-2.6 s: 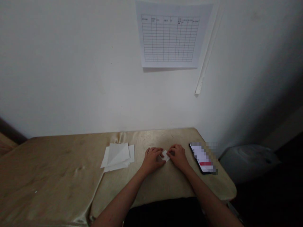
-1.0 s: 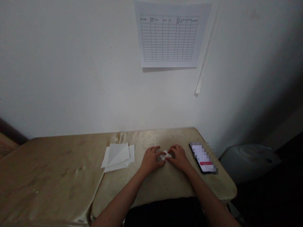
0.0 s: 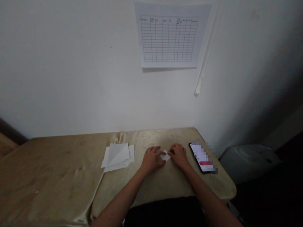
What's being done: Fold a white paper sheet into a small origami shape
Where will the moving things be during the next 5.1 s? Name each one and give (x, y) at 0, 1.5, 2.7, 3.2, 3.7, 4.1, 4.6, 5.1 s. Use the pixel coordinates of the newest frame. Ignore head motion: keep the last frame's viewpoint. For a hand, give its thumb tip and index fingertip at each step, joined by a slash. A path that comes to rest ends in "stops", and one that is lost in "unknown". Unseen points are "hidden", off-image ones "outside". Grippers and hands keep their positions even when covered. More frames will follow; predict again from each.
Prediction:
right hand: (170, 152)/(169, 153) (167, 162)/(170, 155) (167, 153)/(166, 153) (169, 151)/(167, 149) (168, 153)/(167, 152) (168, 158)/(167, 158) (168, 163)/(167, 162) (167, 159)/(167, 159)

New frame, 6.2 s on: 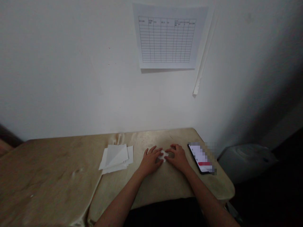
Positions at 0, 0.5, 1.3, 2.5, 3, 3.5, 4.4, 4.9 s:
left hand: (162, 161)/(164, 155) (160, 162)/(162, 155) (159, 161)/(160, 156) (160, 155)/(160, 155) stops
right hand: (166, 157)/(166, 151) (167, 158)/(165, 151) (167, 160)/(163, 156) (165, 159)/(165, 160) (165, 158)/(163, 156) stops

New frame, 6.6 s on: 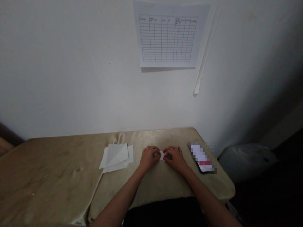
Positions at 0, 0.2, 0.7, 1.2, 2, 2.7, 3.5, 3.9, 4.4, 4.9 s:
left hand: (160, 156)/(161, 155) (158, 155)/(160, 155) (158, 154)/(160, 153) (159, 156)/(161, 155) (163, 159)/(161, 155) (165, 160)/(161, 155) (159, 158)/(161, 155) (158, 155)/(160, 155) (159, 156)/(160, 155) (159, 157)/(160, 156)
right hand: (165, 157)/(164, 157) (165, 157)/(165, 157) (167, 156)/(164, 157) (168, 156)/(163, 156) (168, 157)/(163, 156) (168, 157)/(163, 154) (167, 157)/(162, 151) (166, 157)/(165, 154) stops

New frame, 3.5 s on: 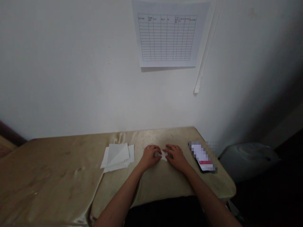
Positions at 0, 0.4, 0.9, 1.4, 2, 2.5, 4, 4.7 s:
left hand: (160, 157)/(162, 155) (159, 154)/(161, 154) (159, 155)/(161, 155) (160, 157)/(161, 155) (162, 163)/(161, 155) (162, 165)/(161, 156) (160, 156)/(161, 154) (162, 163)/(160, 154)
right hand: (167, 157)/(163, 150) (167, 156)/(166, 153) (167, 154)/(165, 154) (166, 154)/(165, 154) (166, 160)/(165, 154) (165, 164)/(165, 154) (166, 156)/(166, 154) (166, 161)/(166, 154)

